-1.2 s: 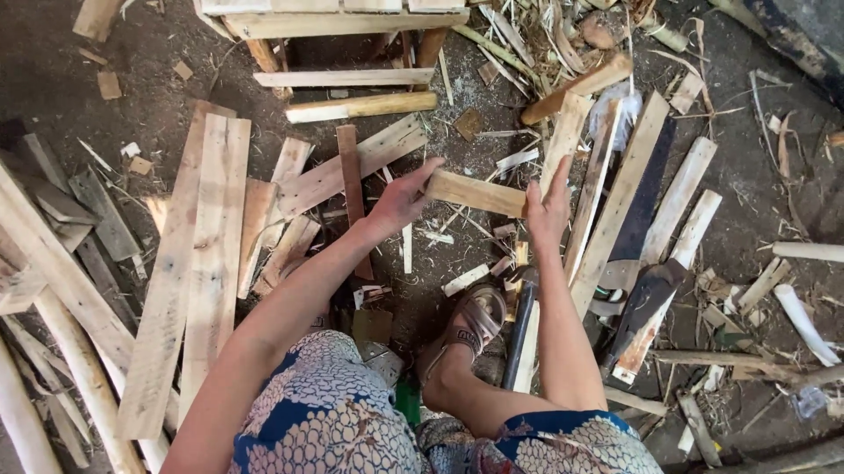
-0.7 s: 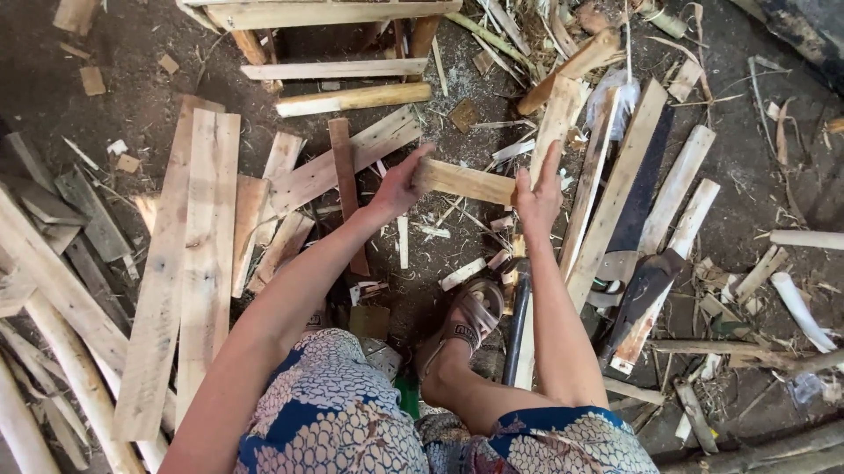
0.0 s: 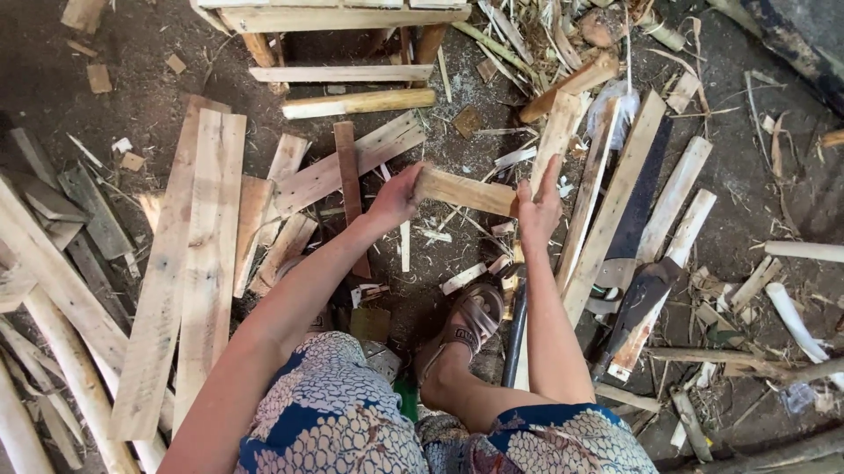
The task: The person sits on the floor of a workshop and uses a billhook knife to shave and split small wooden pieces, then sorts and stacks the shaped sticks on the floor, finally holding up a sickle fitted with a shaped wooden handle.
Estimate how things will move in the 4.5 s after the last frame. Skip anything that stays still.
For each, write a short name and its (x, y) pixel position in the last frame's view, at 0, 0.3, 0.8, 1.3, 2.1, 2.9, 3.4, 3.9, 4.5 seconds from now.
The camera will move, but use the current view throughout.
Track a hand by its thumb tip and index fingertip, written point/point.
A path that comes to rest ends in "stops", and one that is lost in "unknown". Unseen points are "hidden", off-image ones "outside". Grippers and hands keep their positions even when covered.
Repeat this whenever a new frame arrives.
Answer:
narrow reddish-brown wooden slat: (351, 198) (351, 198) (354, 206) (371, 227) (386, 177) (493, 81) (499, 224) stops
wide plank with nail holes: (343, 165) (343, 165) (343, 165) (343, 165) (343, 165) (343, 165) (343, 165) (358, 153) (399, 119)
left hand: (419, 192)/(428, 158) (364, 176)/(353, 155) (364, 203)/(355, 193) (345, 169)/(336, 170) (394, 178)/(393, 165) (483, 93)/(489, 83) (319, 118)/(307, 115) (351, 159)/(343, 147) (392, 147)/(390, 135)
right hand: (522, 179)/(555, 152) (526, 180)/(561, 154) (525, 179)/(560, 150) (524, 176)/(559, 150) (507, 182)/(492, 168) (475, 168)/(518, 128) (475, 173)/(482, 162) (475, 180)/(491, 155) (482, 175)/(502, 148)

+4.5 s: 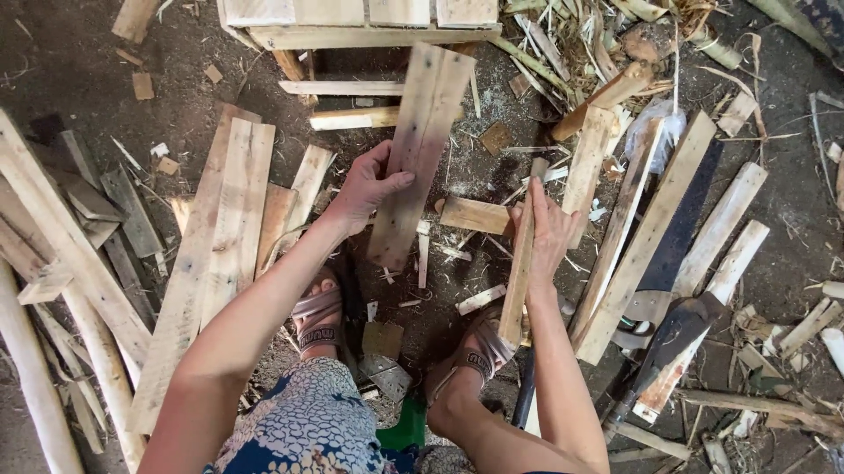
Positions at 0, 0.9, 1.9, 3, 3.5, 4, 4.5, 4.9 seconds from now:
narrow reddish-brown wooden slat: (524, 253) (550, 269) (612, 344) (542, 291) (513, 258) stops
wide plank with nail holes: (419, 155) (321, 216) (337, 210) stops
round yellowish stick with a shaved end: (376, 117) (376, 117) (387, 130) (468, 120) (406, 197) (391, 228) (495, 217) (571, 345)
left hand: (415, 174)/(414, 160) (325, 195)/(318, 188) (326, 144)/(321, 117) (465, 53)/(459, 36) (360, 168)/(362, 155) (360, 194)/(346, 209) (423, 174)/(434, 208) (444, 283)/(478, 262)
right hand: (508, 203)/(532, 175) (553, 231)/(579, 211) (596, 294)/(624, 271) (555, 292)/(564, 285) (563, 343)/(573, 329) (591, 364)/(608, 377) (598, 447)/(604, 448) unknown

